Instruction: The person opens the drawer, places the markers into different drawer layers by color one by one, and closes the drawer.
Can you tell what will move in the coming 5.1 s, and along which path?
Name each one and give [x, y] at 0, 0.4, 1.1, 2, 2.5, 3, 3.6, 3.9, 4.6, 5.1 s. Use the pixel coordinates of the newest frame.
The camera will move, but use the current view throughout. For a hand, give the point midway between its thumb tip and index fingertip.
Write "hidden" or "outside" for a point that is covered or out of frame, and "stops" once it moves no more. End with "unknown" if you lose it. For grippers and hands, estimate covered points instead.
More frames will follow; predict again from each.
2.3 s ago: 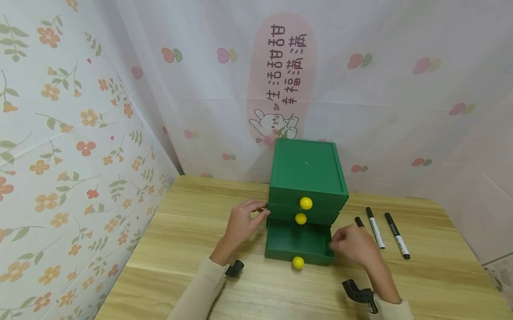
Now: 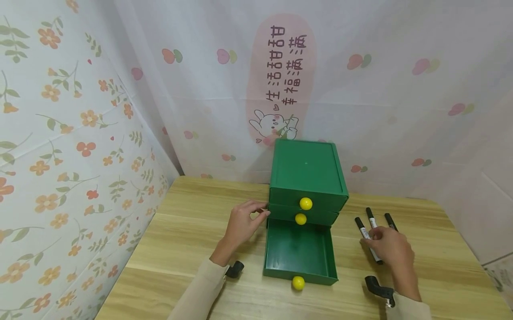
white marker with black cap: [368, 240] [367, 240] [366, 231] [355, 235] [335, 239] [314, 245] [305, 253] [298, 254] [288, 255] [287, 257]
right hand: [371, 238] [371, 241] [371, 234] [362, 240] [342, 244] [323, 249] [308, 254] [302, 256] [295, 260] [292, 262]

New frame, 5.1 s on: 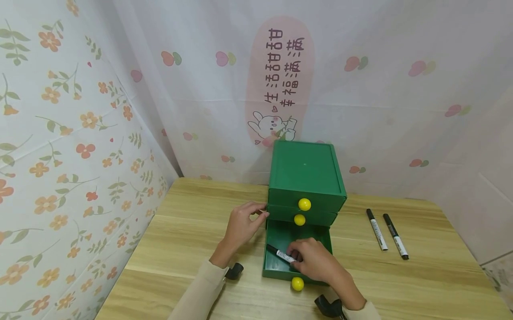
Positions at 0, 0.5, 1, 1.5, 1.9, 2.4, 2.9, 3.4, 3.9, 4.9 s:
white marker with black cap: [377, 229] [377, 229] [377, 229] [377, 229] [377, 229] [376, 229] [376, 229] [374, 229] [371, 227] [343, 242]
right hand: [291, 263] [292, 263] [310, 249] [363, 227] [379, 221] [382, 226] [380, 229] [378, 230] [375, 230] [348, 248]

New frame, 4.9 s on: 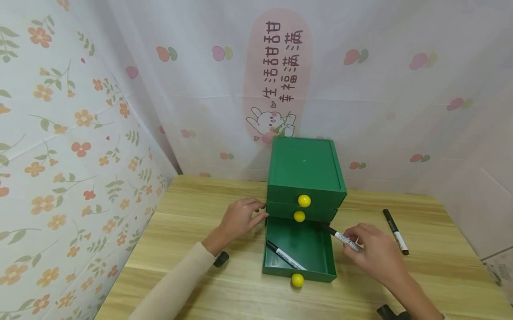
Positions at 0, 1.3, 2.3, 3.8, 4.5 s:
white marker with black cap: [343, 238] [297, 237] [292, 245] [291, 254] [291, 254]
right hand: [349, 244] [302, 241] [297, 247] [302, 247] [368, 226]

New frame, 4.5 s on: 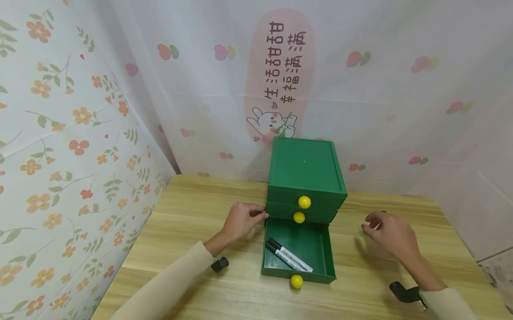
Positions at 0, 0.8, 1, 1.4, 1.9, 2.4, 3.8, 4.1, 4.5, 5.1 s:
half-black, half-white marker: [393, 233] [393, 233] [394, 234] [391, 233] [393, 234] [392, 231] [386, 227] [385, 227] [382, 227] [381, 228]
right hand: [367, 227] [390, 226] [394, 227] [397, 237] [400, 243] [403, 240] [399, 238] [397, 237] stops

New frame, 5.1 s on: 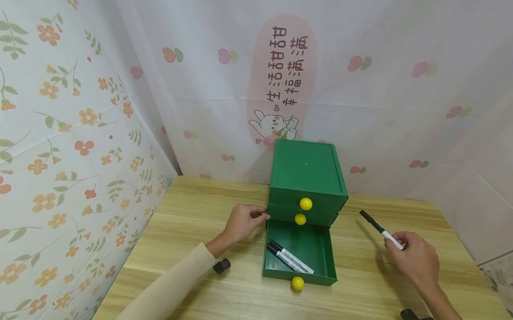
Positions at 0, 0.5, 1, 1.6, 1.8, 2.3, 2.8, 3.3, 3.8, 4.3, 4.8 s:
half-black, half-white marker: [382, 230] [379, 231] [374, 233] [370, 238] [369, 239] [365, 241] [359, 242] [349, 243] [338, 244] [329, 244] [322, 241]
right hand: [395, 242] [393, 242] [388, 242] [384, 246] [383, 247] [378, 249] [372, 248] [363, 249] [352, 250] [342, 250] [335, 248]

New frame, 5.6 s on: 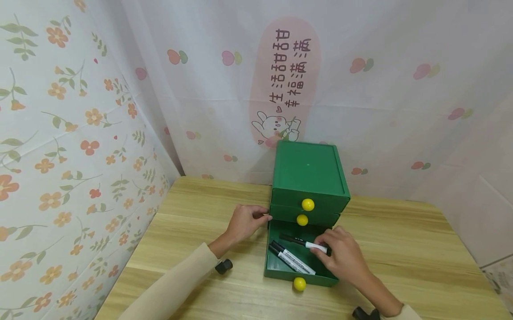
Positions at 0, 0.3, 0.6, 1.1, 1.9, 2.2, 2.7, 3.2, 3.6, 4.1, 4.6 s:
half-black, half-white marker: [305, 244] [304, 247] [304, 248] [301, 252] stops
right hand: [317, 250] [315, 252] [315, 253] [314, 260] [313, 265] [313, 264] [317, 259] [317, 280] [312, 294] [306, 291] [303, 289]

